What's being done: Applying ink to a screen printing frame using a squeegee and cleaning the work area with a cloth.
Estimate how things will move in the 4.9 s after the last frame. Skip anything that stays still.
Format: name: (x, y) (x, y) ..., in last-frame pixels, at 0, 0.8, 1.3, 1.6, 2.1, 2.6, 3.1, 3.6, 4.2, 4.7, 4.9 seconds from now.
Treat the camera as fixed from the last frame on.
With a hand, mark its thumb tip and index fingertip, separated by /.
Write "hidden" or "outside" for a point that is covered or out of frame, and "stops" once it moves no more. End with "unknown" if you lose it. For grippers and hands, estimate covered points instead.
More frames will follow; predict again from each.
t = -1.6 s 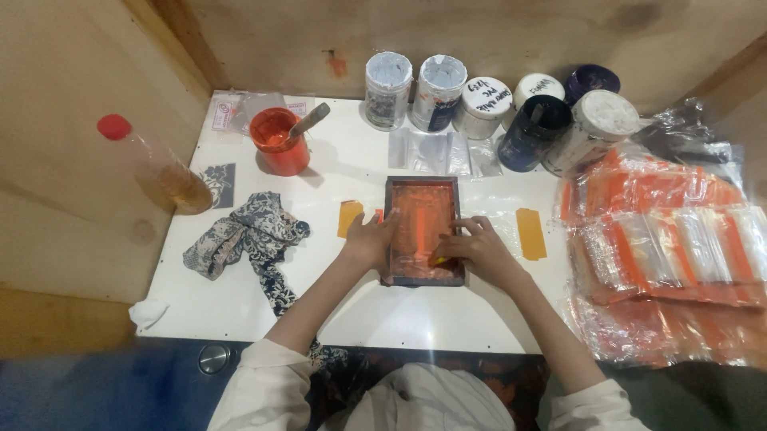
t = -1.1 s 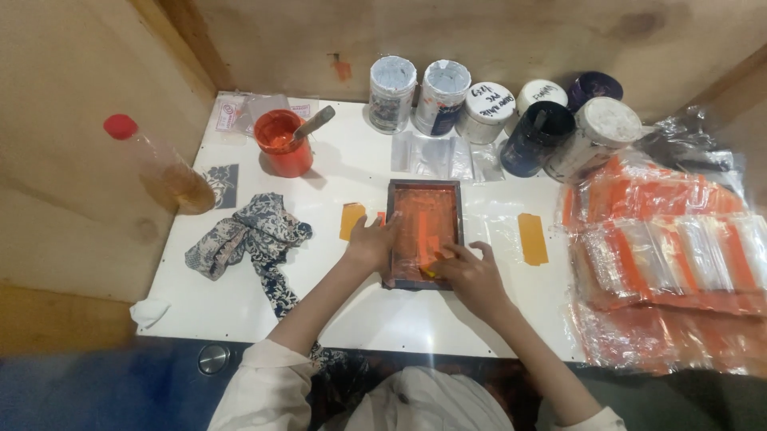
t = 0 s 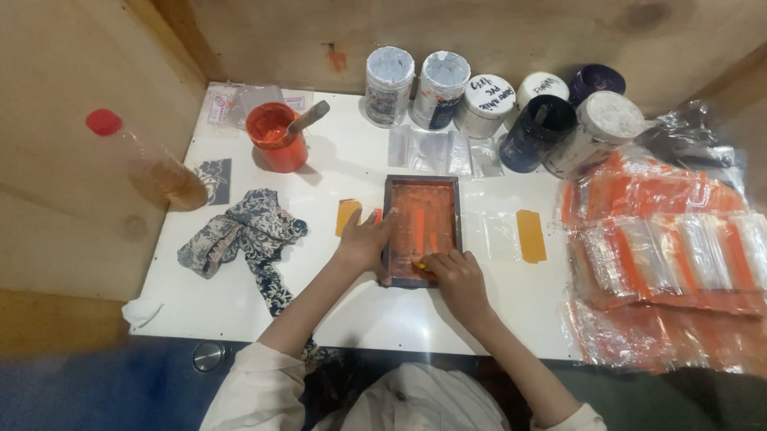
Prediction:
small yellow squeegee: (422, 266) (422, 252) (424, 218) (421, 240) (419, 214) (416, 254) (423, 199) (416, 223) (419, 252) (428, 208) (431, 227)
left hand: (386, 285)/(398, 215) (386, 285)/(400, 213) (386, 288)/(398, 215) (385, 286)/(399, 214) (388, 274)/(396, 217) (378, 268)/(393, 221) (392, 272)/(389, 239) (386, 276)/(389, 248) (384, 272)/(391, 243) (381, 270)/(389, 251) (381, 269)/(390, 255)
right hand: (430, 266)/(423, 263) (434, 258)/(423, 248) (428, 219)/(426, 215) (425, 248)/(423, 241) (430, 222)/(424, 215) (427, 257)/(417, 252) (424, 202)/(422, 199) (425, 230)/(416, 224) (433, 254)/(422, 248) (430, 209)/(428, 206) (440, 231)/(431, 225)

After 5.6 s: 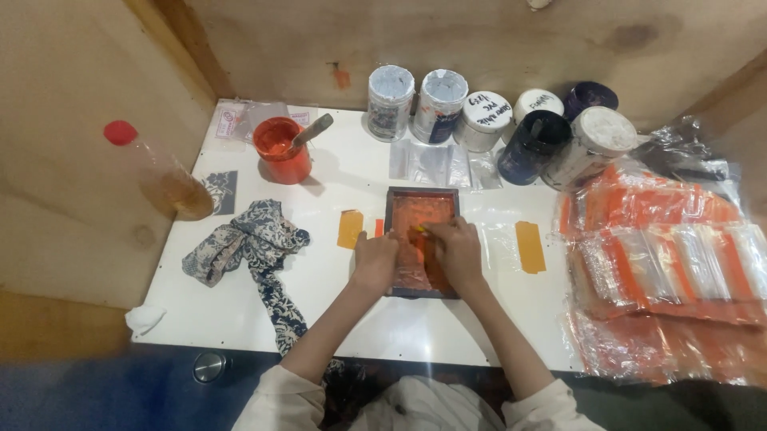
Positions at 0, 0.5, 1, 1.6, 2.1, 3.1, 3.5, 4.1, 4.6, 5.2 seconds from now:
small yellow squeegee: (421, 231) (423, 257) (419, 223) (414, 273) (423, 244) (429, 257) (428, 258) (415, 233) (416, 278) (417, 275)
left hand: (384, 276)/(390, 267) (387, 277)/(392, 253) (389, 283)/(390, 264) (383, 272)/(390, 259) (380, 269)/(390, 258) (387, 290)/(386, 264) (386, 290)/(384, 264) (384, 286)/(385, 262) (390, 290)/(390, 258) (364, 261)/(360, 242)
right hand: (433, 236)/(427, 232) (435, 260)/(429, 255) (427, 226)/(417, 222) (424, 277)/(416, 272) (425, 250)/(423, 244) (433, 262)/(427, 258) (439, 262)/(428, 256) (422, 247)/(413, 236) (430, 285)/(418, 279) (399, 296)/(400, 276)

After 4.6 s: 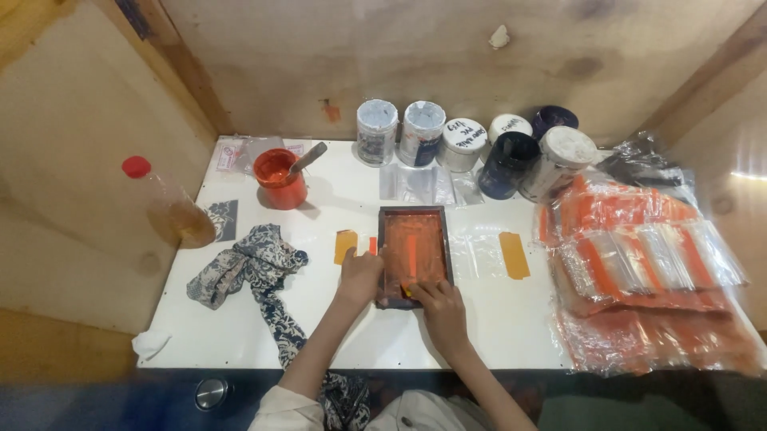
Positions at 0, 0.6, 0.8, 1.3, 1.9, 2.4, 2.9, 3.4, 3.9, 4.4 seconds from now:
dark wooden screen printing frame with orange ink: (413, 256) (410, 252) (410, 253) (412, 249) (462, 257) (451, 258) stops
small yellow squeegee: (407, 290) (407, 286) (407, 287) (418, 283) (461, 292) (450, 293) stops
left hand: (383, 302)/(382, 272) (357, 276)/(353, 258) (353, 272)/(354, 259) stops
right hand: (421, 295)/(409, 291) (392, 308)/(392, 287) (392, 301)/(391, 286) (407, 296)/(409, 289) (445, 306)/(448, 291) (436, 313)/(433, 295) (435, 310)/(431, 293) (435, 312)/(432, 295) (433, 310)/(430, 293) (435, 303)/(430, 297)

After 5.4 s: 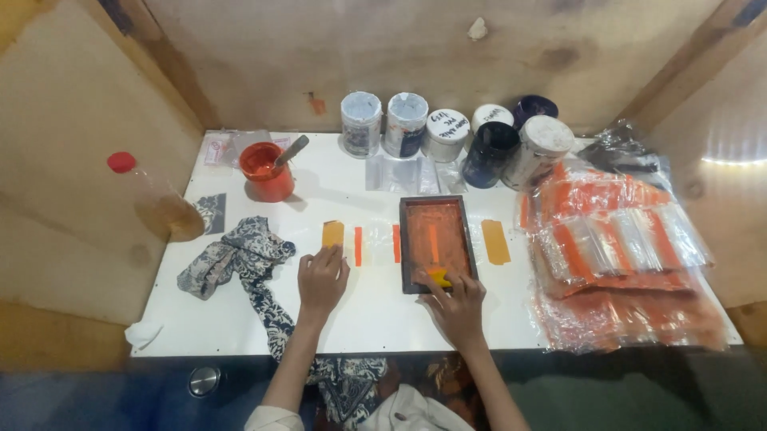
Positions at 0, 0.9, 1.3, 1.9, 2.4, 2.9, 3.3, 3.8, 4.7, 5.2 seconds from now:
small yellow squeegee: (440, 277) (436, 265) (434, 214) (438, 268) (429, 221) (438, 274) (435, 268) (454, 263) (436, 231) (439, 273)
left hand: (344, 259)/(344, 250) (422, 294)/(414, 232) (420, 294)/(414, 233) (417, 285)/(412, 234) (420, 274)/(410, 234) (417, 271)/(413, 233) (410, 274)/(412, 233) (418, 278)/(413, 233) (426, 284)/(412, 235) (414, 293)/(413, 233)
right hand: (424, 295)/(423, 277) (446, 271)/(441, 255) (446, 215)/(438, 212) (451, 271)/(443, 259) (437, 226)/(432, 219) (450, 277)/(441, 271) (445, 268)/(438, 260) (464, 259)/(457, 257) (444, 235)/(441, 231) (453, 276)/(445, 267)

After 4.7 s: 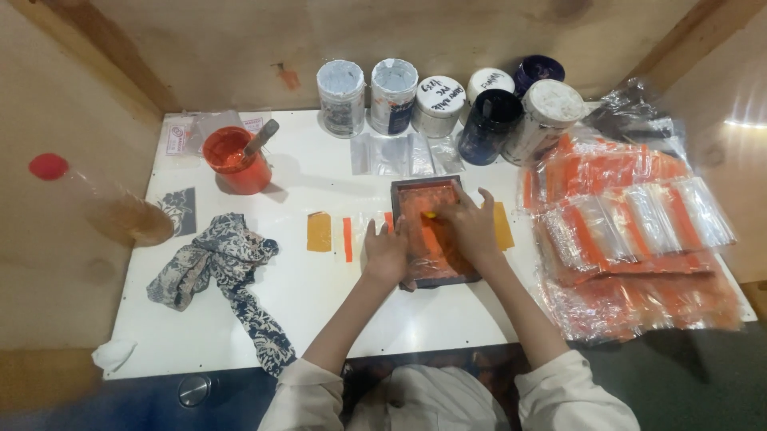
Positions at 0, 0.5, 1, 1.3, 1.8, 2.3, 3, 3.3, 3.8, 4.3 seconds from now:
small yellow squeegee: (430, 214) (435, 260) (424, 207) (425, 233) (432, 260) (431, 203) (437, 255) (421, 212) (439, 200) (423, 209)
left hand: (422, 276)/(404, 222) (409, 287)/(405, 221) (410, 293)/(406, 216) (409, 297)/(407, 219) (409, 291)/(407, 216) (410, 296)/(406, 222) (416, 286)/(408, 222) (406, 292)/(408, 213) (403, 281)/(403, 214) (408, 290)/(401, 216)
right hand: (439, 218)/(436, 215) (450, 262)/(442, 253) (435, 208)/(427, 204) (432, 238)/(429, 230) (442, 263)/(436, 257) (438, 201)/(433, 199) (448, 260)/(443, 248) (428, 216)/(426, 211) (444, 206)/(442, 201) (425, 211)/(422, 206)

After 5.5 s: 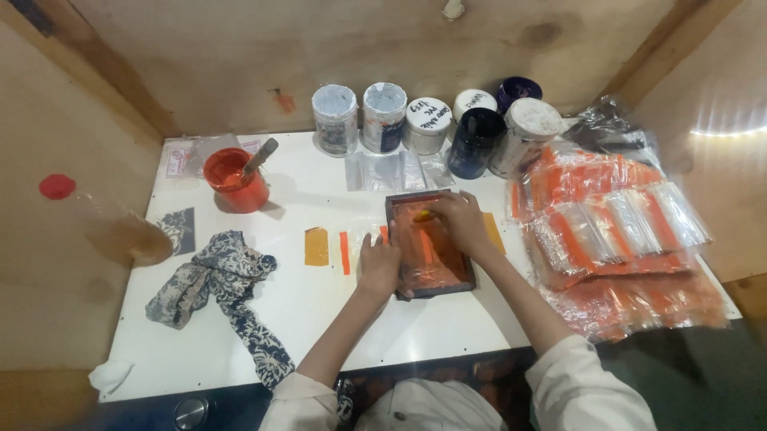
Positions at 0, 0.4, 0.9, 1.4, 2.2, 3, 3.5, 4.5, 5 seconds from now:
small yellow squeegee: (424, 214) (426, 235) (428, 246) (433, 266) (423, 254) (429, 238) (418, 219) (414, 216) (422, 265)
left hand: (402, 297)/(393, 228) (403, 297)/(391, 226) (397, 293)/(396, 229) (401, 290)/(395, 231) (396, 289)/(392, 227) (415, 288)/(393, 231) (405, 291)/(395, 231) stops
right hand: (439, 216)/(428, 209) (432, 235)/(427, 228) (441, 246)/(435, 236) (446, 263)/(441, 258) (426, 264)/(426, 254) (431, 243)/(431, 235) (432, 224)/(424, 220) (419, 219)/(418, 213) (426, 272)/(426, 265)

